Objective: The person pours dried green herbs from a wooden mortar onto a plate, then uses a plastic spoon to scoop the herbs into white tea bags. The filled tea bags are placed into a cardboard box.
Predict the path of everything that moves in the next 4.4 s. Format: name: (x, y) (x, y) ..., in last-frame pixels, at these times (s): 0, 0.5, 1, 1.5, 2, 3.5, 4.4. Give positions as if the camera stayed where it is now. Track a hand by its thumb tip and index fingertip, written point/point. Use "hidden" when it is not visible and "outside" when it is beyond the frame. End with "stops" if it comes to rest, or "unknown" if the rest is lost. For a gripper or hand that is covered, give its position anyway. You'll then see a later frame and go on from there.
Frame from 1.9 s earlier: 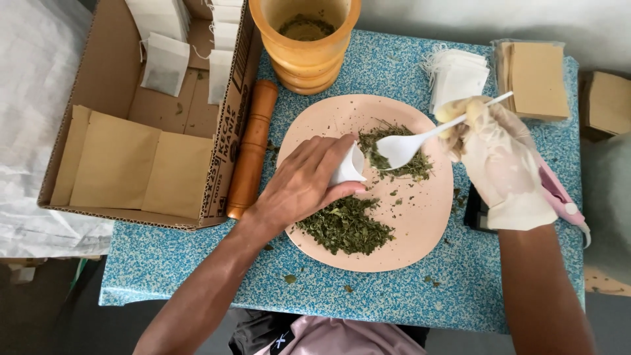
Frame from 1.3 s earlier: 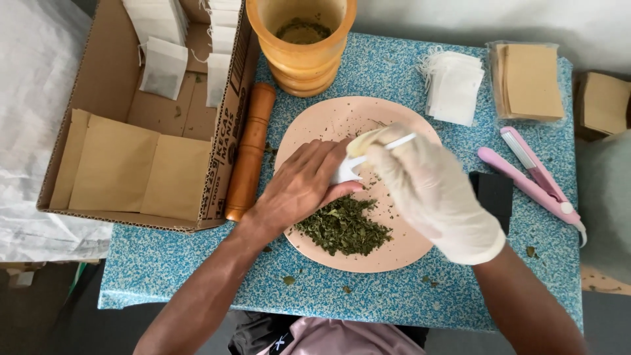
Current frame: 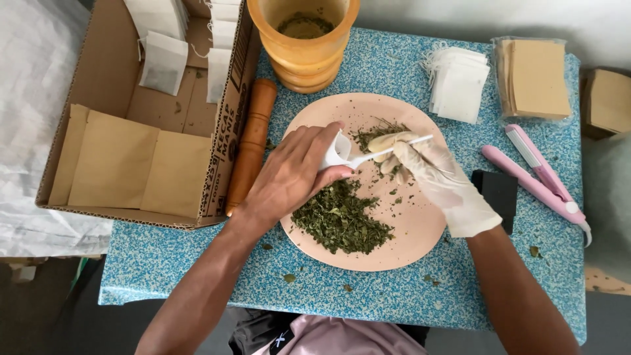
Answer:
white plastic spoon: (369, 157) (375, 164) (390, 163) (415, 162) (417, 141) (387, 151) (387, 180)
white drawstring tea bag: (336, 152) (340, 153) (338, 154) (341, 153) (347, 160) (342, 161) (342, 158)
left hand: (351, 170)/(344, 121) (353, 172)/(349, 123) (352, 173)/(346, 121) (357, 180)/(342, 128) (360, 187)/(351, 137) (357, 181)/(351, 131) (356, 174)/(355, 129)
right hand: (400, 149)/(380, 148) (399, 150)/(384, 157) (425, 142)/(400, 147) (461, 139)/(436, 145) (467, 118)/(439, 123) (420, 169)/(414, 143) (416, 162)/(402, 167)

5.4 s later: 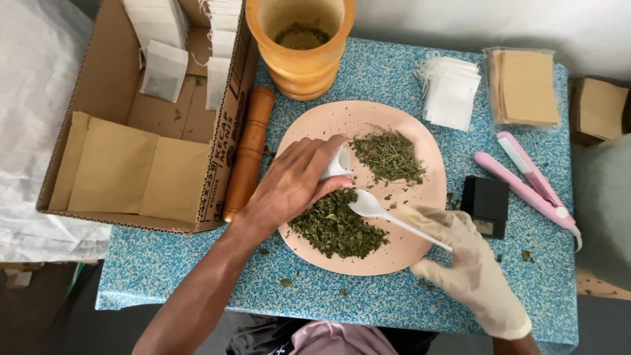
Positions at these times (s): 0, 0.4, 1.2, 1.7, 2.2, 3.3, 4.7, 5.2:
white plastic spoon: (387, 217) (389, 221) (389, 221) (389, 221) (389, 221) (379, 213) (388, 191) (377, 201)
white drawstring tea bag: (338, 164) (338, 165) (360, 173) (375, 171) (368, 173) (352, 162) (350, 187) (346, 186)
left hand: (352, 185)/(343, 138) (352, 188)/(343, 139) (347, 176)/(355, 154) (352, 174)/(355, 169) (352, 178)/(357, 170) (335, 160)/(345, 154) (344, 180)/(358, 152) (348, 185)/(350, 142)
right hand: (416, 267)/(404, 217) (466, 250)/(438, 199) (393, 167)/(388, 166) (367, 183)/(381, 164) (367, 182)/(370, 166) (381, 223)/(390, 217) (390, 208)/(393, 181) (382, 210)/(379, 193)

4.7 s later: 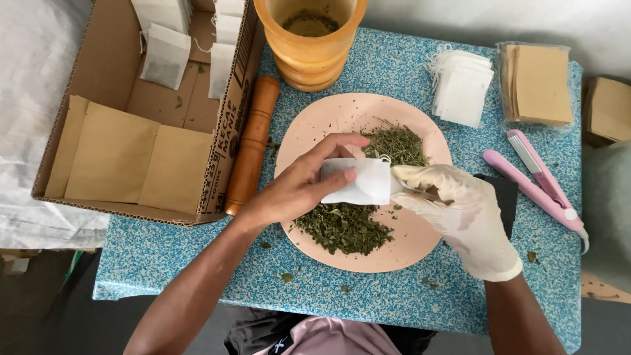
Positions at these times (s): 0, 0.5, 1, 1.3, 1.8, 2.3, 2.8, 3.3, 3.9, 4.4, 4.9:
white plastic spoon: (396, 186) (383, 196) (382, 195) (389, 202) (379, 200) (379, 201) (391, 201) (380, 194) (389, 201) (392, 184) (409, 205)
white drawstring tea bag: (357, 181) (353, 180) (353, 179) (352, 181) (350, 180) (350, 181) (343, 176) (350, 176) (341, 171) (341, 167) (357, 167)
left hand: (351, 174)/(366, 145) (355, 179)/(358, 134) (354, 174)/(357, 135) (350, 175)/(351, 134) (350, 170)/(339, 118) (352, 173)/(343, 122) (344, 165)/(337, 117) (349, 167)/(342, 121) (340, 159)/(331, 113) (333, 148)/(329, 116) (349, 158)/(347, 125)
right hand: (397, 204)/(401, 177) (388, 206)/(385, 188) (382, 199)/(380, 192) (390, 200)/(395, 196) (377, 205)/(384, 201) (378, 203)/(386, 205) (397, 206)/(402, 202) (387, 202)/(387, 192) (396, 211)/(397, 206) (394, 208)/(405, 188) (381, 188)/(381, 173)

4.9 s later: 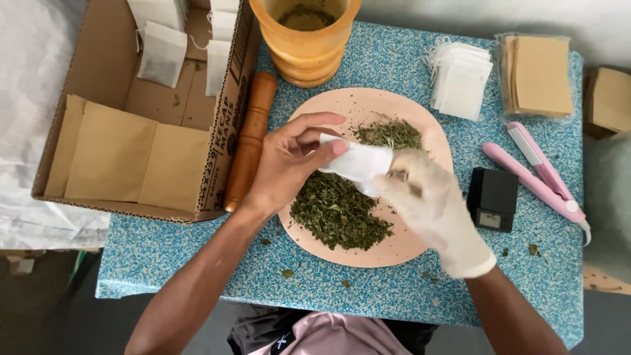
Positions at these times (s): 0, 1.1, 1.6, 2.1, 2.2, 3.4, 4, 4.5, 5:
white drawstring tea bag: (355, 161) (380, 165) (373, 175) (364, 155) (366, 155) (370, 162) (371, 166) (385, 155) (383, 159)
left hand: (347, 151)/(345, 118) (361, 173)/(370, 165) (356, 173)/(359, 164) (349, 163)/(353, 158) (349, 163)/(353, 158) (355, 167)/(363, 163) (357, 167)/(361, 159) (363, 174)/(364, 159) (362, 174)/(360, 170)
right hand: (379, 182)/(380, 167) (372, 167)/(384, 157) (435, 188)/(442, 175) (509, 219)/(502, 194) (507, 219)/(503, 194) (370, 185)/(374, 166) (355, 190)/(370, 167) (356, 187)/(378, 169) (361, 180)/(378, 173)

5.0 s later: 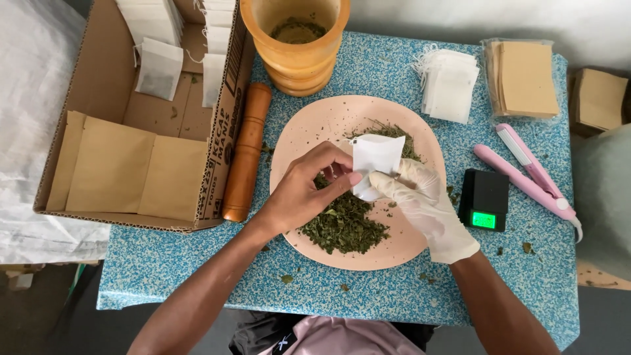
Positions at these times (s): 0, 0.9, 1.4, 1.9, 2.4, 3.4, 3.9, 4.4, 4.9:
white drawstring tea bag: (376, 164) (376, 165) (365, 161) (366, 162) (366, 177) (370, 195) (373, 201) (387, 185) (387, 183)
left hand: (356, 179)/(354, 175) (356, 179)/(356, 172) (360, 183)/(360, 174) (356, 176)/(360, 178) (353, 183)/(360, 185) (354, 179)/(361, 172) (349, 171)/(359, 179) (354, 177)/(370, 175) (344, 170)/(355, 162)
right hand: (356, 185)/(372, 177) (361, 179)/(375, 177) (364, 175)/(376, 176) (366, 174)/(380, 177) (368, 175)/(383, 176) (387, 172)/(379, 182) (378, 166)/(381, 166) (389, 163)/(396, 152) (393, 165)/(399, 152)

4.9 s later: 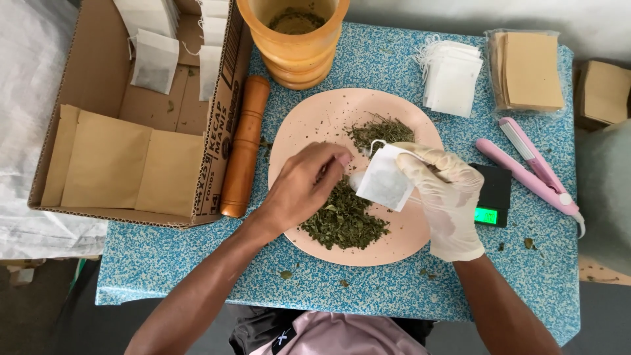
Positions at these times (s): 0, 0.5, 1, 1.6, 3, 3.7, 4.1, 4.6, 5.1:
white drawstring tea bag: (387, 178) (374, 187) (372, 189) (375, 193) (493, 180) (497, 179) (510, 155) (385, 183) (231, 87)
left hand: (344, 165)/(355, 157) (358, 173)/(363, 161) (358, 175)/(360, 175) (363, 182)/(362, 183) (355, 176)/(358, 167) (355, 175)/(357, 169) (357, 178)/(359, 170) (376, 188)/(375, 163) (209, 74)/(200, 67)
right hand: (394, 160)/(400, 147) (376, 170)/(383, 159) (375, 169)/(380, 159) (381, 176)/(388, 167) (527, 169)/(551, 152) (536, 171)/(545, 153) (541, 157)/(553, 141) (410, 183)/(419, 162) (238, 78)/(263, 89)

